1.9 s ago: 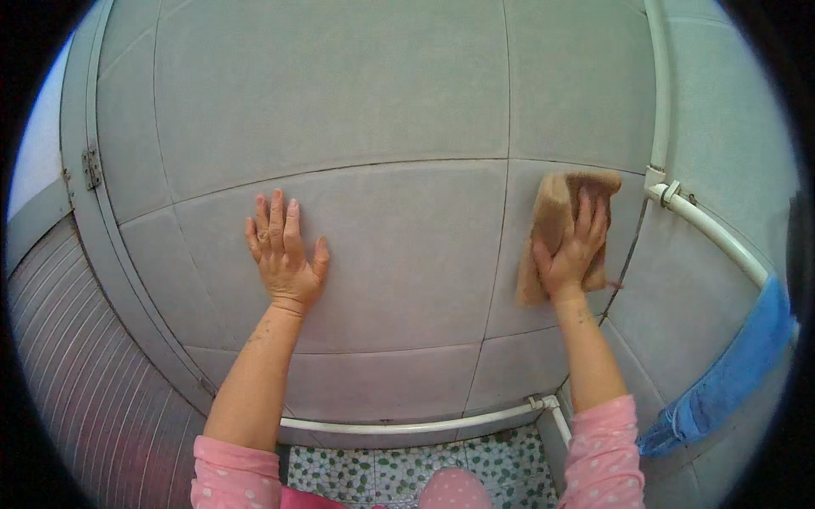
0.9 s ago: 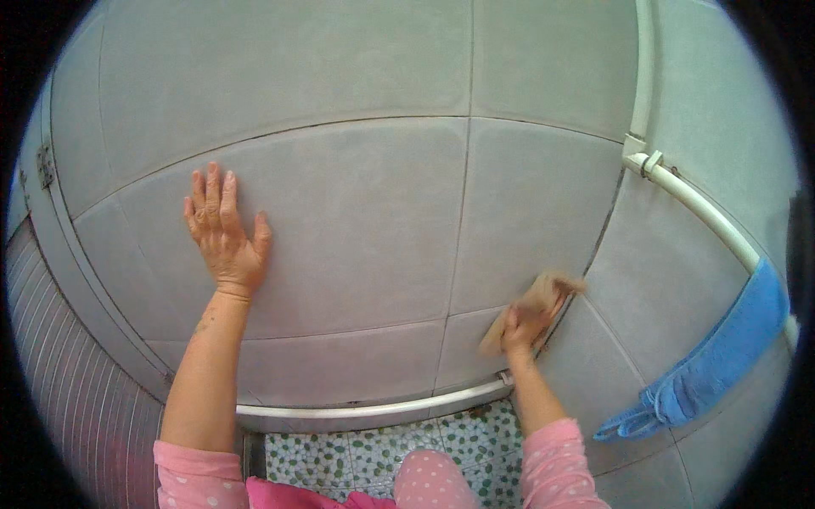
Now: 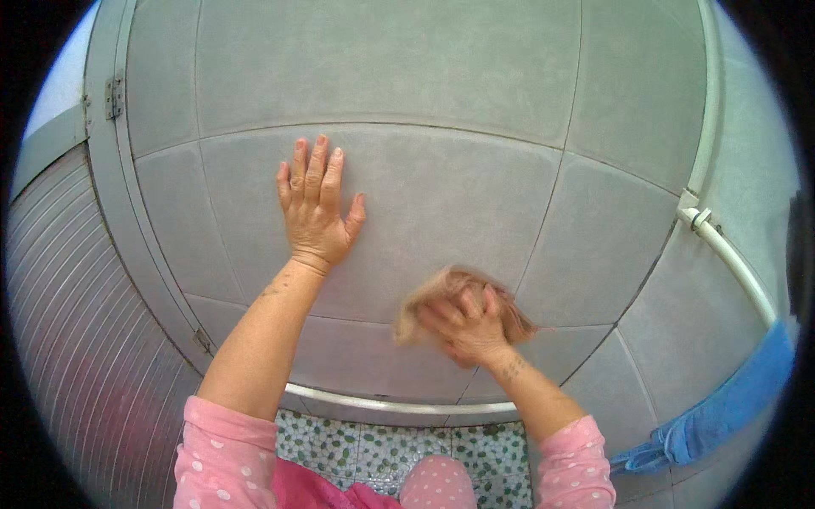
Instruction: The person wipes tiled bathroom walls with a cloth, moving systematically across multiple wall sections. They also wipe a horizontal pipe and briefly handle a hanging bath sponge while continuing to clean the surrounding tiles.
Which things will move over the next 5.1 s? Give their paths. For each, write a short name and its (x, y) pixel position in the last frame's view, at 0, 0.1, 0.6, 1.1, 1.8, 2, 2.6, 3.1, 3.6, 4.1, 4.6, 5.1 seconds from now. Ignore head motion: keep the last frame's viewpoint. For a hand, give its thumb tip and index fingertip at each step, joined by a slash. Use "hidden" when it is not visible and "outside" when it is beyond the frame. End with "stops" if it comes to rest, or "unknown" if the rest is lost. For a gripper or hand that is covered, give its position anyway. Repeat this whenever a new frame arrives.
brown cleaning cloth: (461, 308) (465, 335) (562, 79) (452, 287) (325, 184) (365, 294) (520, 224) (462, 363) (591, 199) (532, 352) (618, 266) (584, 315)
left hand: (353, 196)/(342, 152) (359, 194)/(349, 150) (369, 196)/(356, 152) (353, 295)/(351, 264) (235, 203)/(195, 190) (241, 199)/(202, 185) (282, 187)/(243, 155) (351, 197)/(321, 155) (341, 196)/(312, 153) (334, 198)/(305, 157) (334, 197)/(306, 155) unknown
right hand: (443, 344)/(423, 313) (452, 356)/(427, 343) (514, 69)/(542, 23) (457, 321)/(416, 303) (320, 230)/(283, 185) (371, 330)/(328, 304) (490, 200)/(544, 172) (435, 360)/(469, 343) (559, 179)/(604, 154) (496, 355)/(530, 329) (593, 255)/(635, 229) (557, 309)/(609, 293)

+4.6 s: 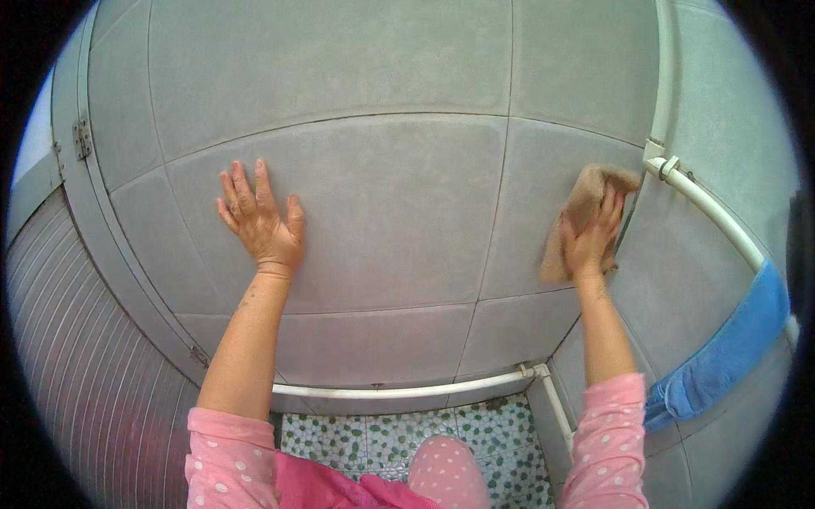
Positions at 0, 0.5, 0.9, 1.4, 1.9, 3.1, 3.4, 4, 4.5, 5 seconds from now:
brown cleaning cloth: (588, 221) (561, 274) (526, 317) (496, 151) (466, 304) (422, 256) (413, 104) (307, 214) (293, 298) (333, 336)
right hand: (561, 214)/(600, 183) (534, 272)/(584, 250) (494, 325)/(518, 296) (449, 162)/(470, 104) (460, 338)/(431, 313) (415, 293)/(381, 259) (365, 122)/(368, 59) (311, 248)/(269, 210) (300, 325)/(265, 308) (337, 355)/(312, 348)

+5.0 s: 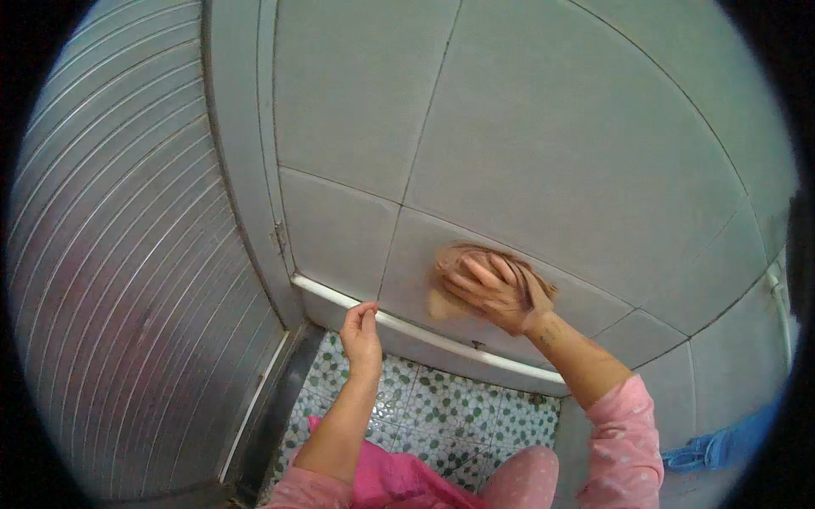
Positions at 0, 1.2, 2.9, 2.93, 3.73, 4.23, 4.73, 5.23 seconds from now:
brown cleaning cloth: (486, 280) (406, 331) (539, 389) (544, 393) hidden hidden hidden hidden
left hand: (369, 309)/(373, 303) (352, 304)/(358, 298) (402, 461)/(402, 458) (401, 468)/(400, 466) outside unknown
right hand: (478, 302)/(455, 283) (393, 352)/(377, 338) (527, 398)/(516, 389) (534, 406)/(521, 394) unknown

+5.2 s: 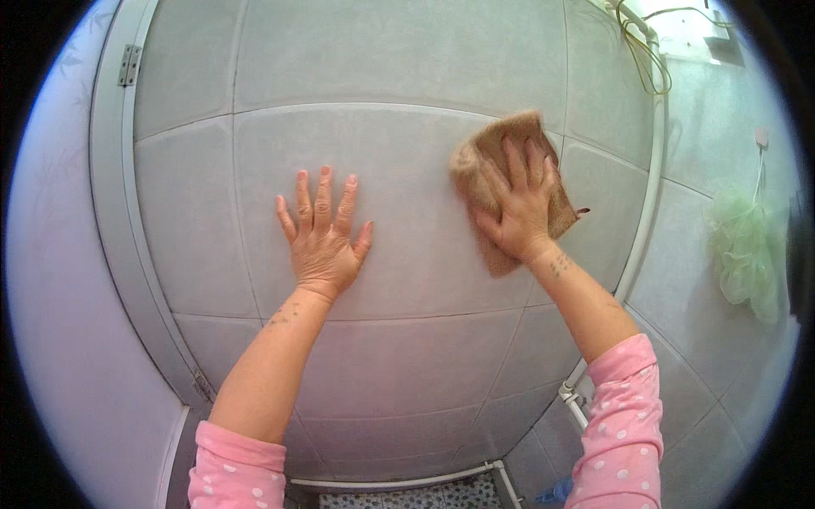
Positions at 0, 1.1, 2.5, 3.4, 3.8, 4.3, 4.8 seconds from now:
brown cleaning cloth: (512, 188) (428, 240) (331, 64) (520, 114) (479, 144) (219, 188) (524, 203)
left hand: (361, 224)/(354, 178) (368, 236)/(344, 195) (238, 242)/(209, 223) (229, 246)/(205, 226) (227, 246)/(202, 226) (228, 239)/(198, 227) (225, 249)/(200, 231)
right hand: (475, 204)/(479, 155) (398, 280)/(376, 246) (299, 80)/(292, 37) (484, 99)/(511, 69) (441, 133)/(477, 97) (199, 233)/(179, 194) (490, 197)/(513, 159)

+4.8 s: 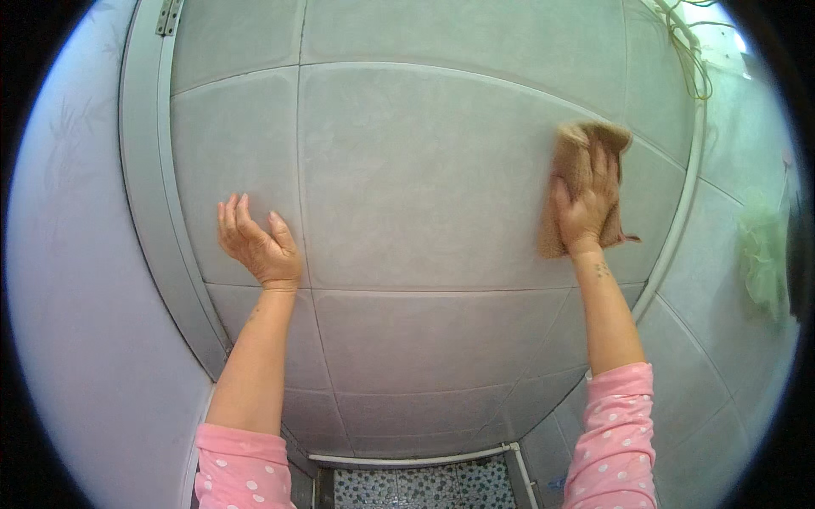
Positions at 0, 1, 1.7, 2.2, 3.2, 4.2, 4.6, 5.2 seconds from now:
brown cleaning cloth: (586, 188) (608, 144) (624, 158) (623, 224) (569, 205) (553, 251) (616, 231) (595, 286)
left hand: (274, 214)/(247, 194) (239, 257)/(219, 238) (392, 209)/(366, 171) (404, 198)/(388, 162) (407, 193)/(396, 156) (406, 193)/(398, 156) (402, 194)/(396, 156) (395, 195)/(389, 158)
right hand: (553, 179)/(580, 146) (580, 125)/(605, 94) (590, 141)/(616, 112) (594, 220)/(617, 188) (547, 235)/(546, 197) (535, 281)/(530, 246) (595, 223)/(622, 199) (566, 285)/(597, 259)

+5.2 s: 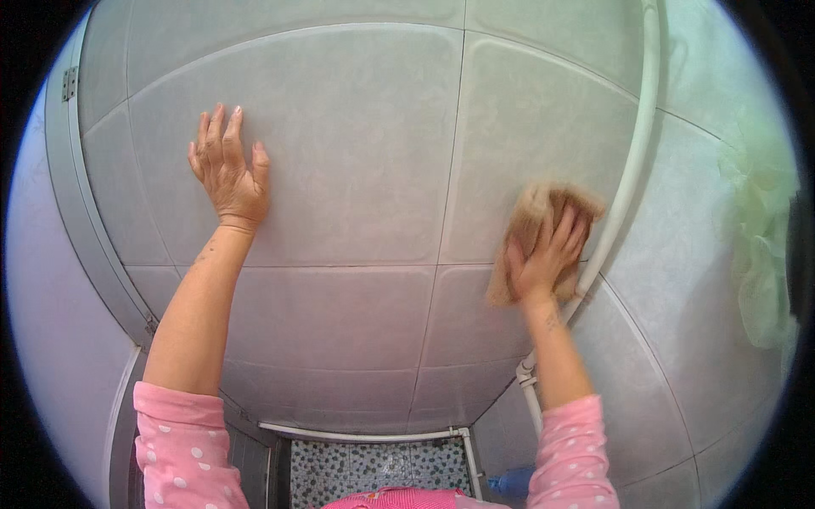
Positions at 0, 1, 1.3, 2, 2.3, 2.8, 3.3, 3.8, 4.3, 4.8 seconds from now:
brown cleaning cloth: (545, 242) (465, 194) (419, 162) (550, 234) (418, 224) (492, 192) (530, 173) (341, 96) (585, 135) (287, 78)
left hand: (256, 144)/(240, 107) (269, 137)/(253, 99) (271, 132)/(254, 97) (265, 138)/(249, 102) (264, 140)/(249, 103) (262, 138)/(248, 102) (267, 140)/(254, 104) (264, 142)/(245, 106) (270, 148)/(254, 109) (258, 155)/(229, 123)
right hand: (506, 240)/(545, 206) (431, 225)/(432, 174) (377, 187)/(383, 132) (512, 230)/(547, 195) (381, 254)/(376, 203) (452, 211)/(466, 162) (486, 173)/(518, 127) (314, 138)/(299, 80) (556, 115)/(593, 86) (253, 117)/(237, 61)

